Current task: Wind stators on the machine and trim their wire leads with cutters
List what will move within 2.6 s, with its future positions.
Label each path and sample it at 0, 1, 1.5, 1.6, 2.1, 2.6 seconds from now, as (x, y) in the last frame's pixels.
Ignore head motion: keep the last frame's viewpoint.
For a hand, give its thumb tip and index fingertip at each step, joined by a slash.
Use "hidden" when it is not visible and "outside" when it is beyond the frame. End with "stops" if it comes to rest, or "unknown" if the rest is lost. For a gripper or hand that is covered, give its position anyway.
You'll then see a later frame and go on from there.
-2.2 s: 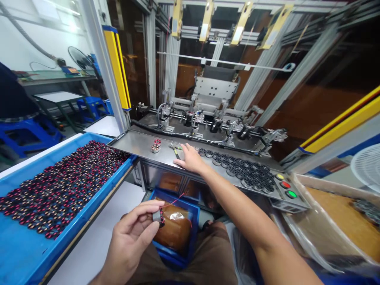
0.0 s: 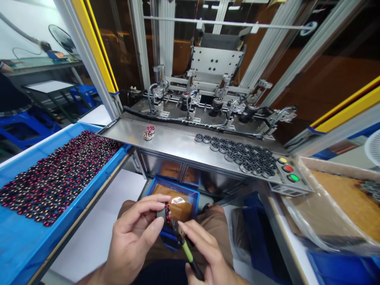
red-wound stator: (164, 214) (168, 222) (166, 219) (165, 219) stops
green and black wire cutters: (185, 246) (184, 246) (200, 246) (201, 249) (198, 260) (192, 257)
left hand: (159, 217)/(163, 210) (162, 229)/(168, 219) (158, 227)/(165, 213) (158, 227)/(166, 215) stops
right hand: (194, 265)/(180, 225) (191, 262)/(178, 224) (201, 267)/(191, 225) (202, 276)/(192, 228) outside/(182, 247) outside/(179, 243)

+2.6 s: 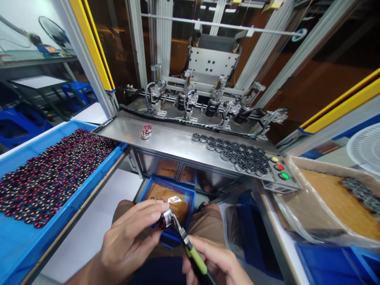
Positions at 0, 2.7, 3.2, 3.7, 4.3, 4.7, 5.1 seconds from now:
red-wound stator: (166, 219) (101, 217) outside (17, 231) hidden hidden hidden
green and black wire cutters: (191, 250) (185, 150) (176, 140) (171, 134) stops
copper-wound stator: (144, 134) (144, 134) (144, 134) (144, 134) (144, 134) (149, 134) (127, 129)
left hand: (155, 225)/(164, 214) (115, 228)/(112, 204) (6, 253)/(17, 233) (27, 243)/(42, 220) (116, 139)/(118, 130) (148, 137)/(147, 128) (130, 125)/(127, 119)
right hand: outside/(177, 239) (182, 160)/(180, 143) unknown

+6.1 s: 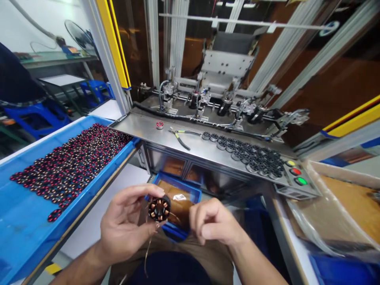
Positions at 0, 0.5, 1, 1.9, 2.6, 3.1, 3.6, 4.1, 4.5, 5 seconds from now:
copper-wound stator: (159, 209) (164, 201) (172, 212) (175, 210) (174, 211) (174, 214) (173, 213) (175, 217) stops
left hand: (159, 219)/(146, 190) (167, 210)/(156, 182) (179, 227)/(170, 188) (176, 220)/(172, 188) (179, 217)/(176, 195) (177, 220)/(178, 202) (177, 221)/(177, 202) (179, 224)/(180, 204) (180, 221)/(183, 202) (177, 220)/(180, 202)
right hand: (201, 241)/(200, 239) (170, 249)/(168, 246) (183, 215)/(188, 227) (189, 210)/(193, 219) (191, 213)/(192, 221) (196, 205)/(190, 210) (192, 210)/(190, 206) (191, 219)/(189, 220) (196, 219)/(194, 213) (196, 231)/(191, 229)

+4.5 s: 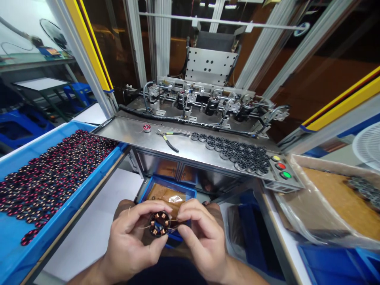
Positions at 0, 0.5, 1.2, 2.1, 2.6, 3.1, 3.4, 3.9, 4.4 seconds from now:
copper-wound stator: (159, 225) (158, 227) (164, 234) (169, 222) (171, 222) (173, 222) (171, 222) (175, 228) (172, 230)
left hand: (164, 230)/(165, 210) (161, 229)/(161, 211) (170, 252)/(175, 223) (166, 247)/(173, 209) (154, 229)/(164, 217) (165, 240)/(178, 224) (167, 239)/(171, 220) (169, 239)/(166, 211) (165, 239)/(164, 215)
right hand: (180, 227)/(176, 222) (178, 242)/(170, 242) (171, 254)/(167, 251) (185, 222)/(181, 228) (188, 221)/(182, 231) (186, 224)/(184, 229) (188, 219)/(185, 232) (185, 217)/(182, 229) (184, 219)/(183, 229)

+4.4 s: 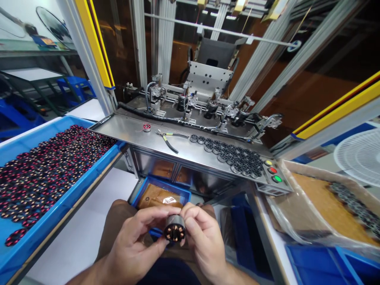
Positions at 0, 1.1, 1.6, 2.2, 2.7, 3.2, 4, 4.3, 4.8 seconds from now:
copper-wound stator: (175, 229) (182, 223) (184, 232) (184, 232) (183, 222) (185, 216) (178, 206) (179, 209) (187, 217)
left hand: (166, 238)/(169, 214) (179, 232)/(184, 218) (164, 228)/(174, 202) (169, 212)/(180, 207) (164, 216)/(169, 196) (183, 229)/(179, 202) (177, 221)/(176, 202) (178, 227)/(177, 210) (184, 229)/(187, 203)
right hand: (187, 218)/(185, 228) (193, 239)/(192, 223) (196, 224)/(191, 229) (198, 222)/(192, 226) (197, 214)/(193, 219) (204, 208)/(202, 218) (185, 224)/(183, 232) (207, 210)/(179, 222) (191, 229)/(198, 209)

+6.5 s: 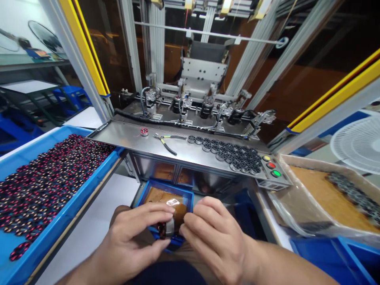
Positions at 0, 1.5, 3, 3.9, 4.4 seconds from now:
green and black wire cutters: (164, 141) (188, 225) (176, 236) stops
copper-wound stator: (166, 227) (150, 198) (155, 208) (157, 214) (160, 219)
left hand: (163, 235)/(173, 218) (151, 203)/(152, 186) (152, 213)/(155, 204) (152, 220)/(158, 210) (156, 223)/(162, 214)
right hand: (190, 243)/(179, 233) (183, 254)/(182, 214) (184, 252)/(170, 215) (186, 253)/(171, 217) (184, 252)/(168, 219)

